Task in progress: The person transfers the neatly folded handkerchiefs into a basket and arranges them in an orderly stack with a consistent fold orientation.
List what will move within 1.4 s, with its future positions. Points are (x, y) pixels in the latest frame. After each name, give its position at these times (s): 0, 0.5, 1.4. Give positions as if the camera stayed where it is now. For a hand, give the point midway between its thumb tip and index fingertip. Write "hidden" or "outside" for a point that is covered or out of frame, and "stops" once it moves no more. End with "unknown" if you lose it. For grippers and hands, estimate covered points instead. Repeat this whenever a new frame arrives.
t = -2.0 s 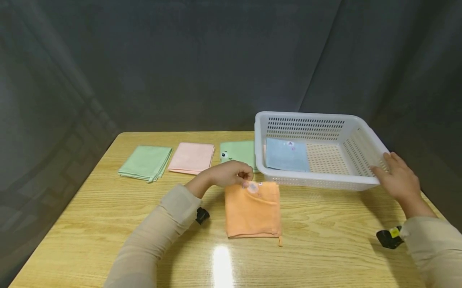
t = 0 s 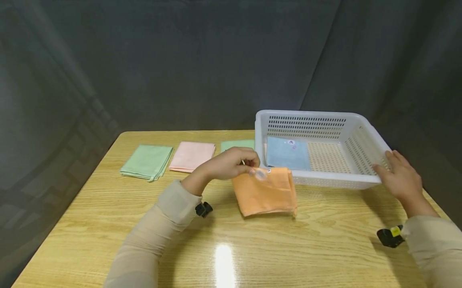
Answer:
folded orange handkerchief: (264, 191) (270, 187) (281, 175)
left hand: (257, 173) (263, 169) (272, 155)

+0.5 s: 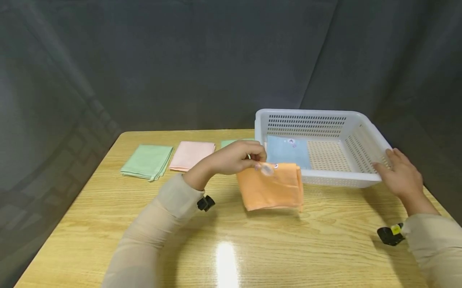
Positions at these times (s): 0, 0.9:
folded orange handkerchief: (271, 186) (282, 173)
left hand: (263, 168) (272, 154)

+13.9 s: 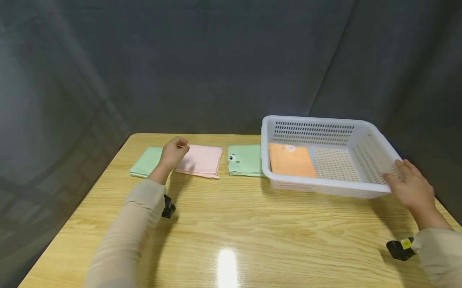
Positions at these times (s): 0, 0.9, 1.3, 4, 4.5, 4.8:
left hand: (189, 145) (158, 147) (153, 154) unknown

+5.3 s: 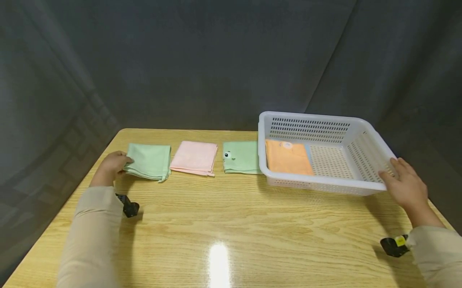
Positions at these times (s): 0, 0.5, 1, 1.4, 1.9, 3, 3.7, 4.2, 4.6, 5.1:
plain light green folded handkerchief: (148, 161) (148, 155) (147, 151) (143, 146) (148, 141) (157, 139) (169, 138) (176, 139) (182, 139) (189, 137)
left hand: (131, 160) (134, 151) (132, 146) (129, 143) (132, 140) (146, 136) (158, 134) (166, 134) (170, 134) (177, 133)

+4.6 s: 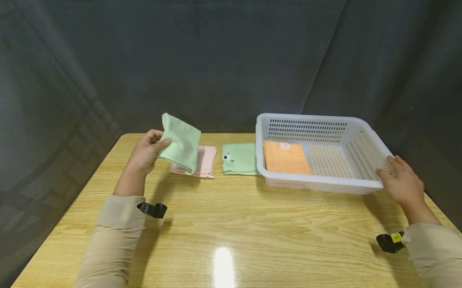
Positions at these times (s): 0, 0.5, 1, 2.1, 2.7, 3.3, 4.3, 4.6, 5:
plain light green folded handkerchief: (180, 143) (188, 140) (196, 139) (218, 136) (230, 133) (242, 132) (258, 131) (264, 130) (270, 133)
left hand: (169, 138) (175, 137) (183, 136) (204, 132) (218, 129) (230, 129) (251, 125) (258, 124) (265, 126)

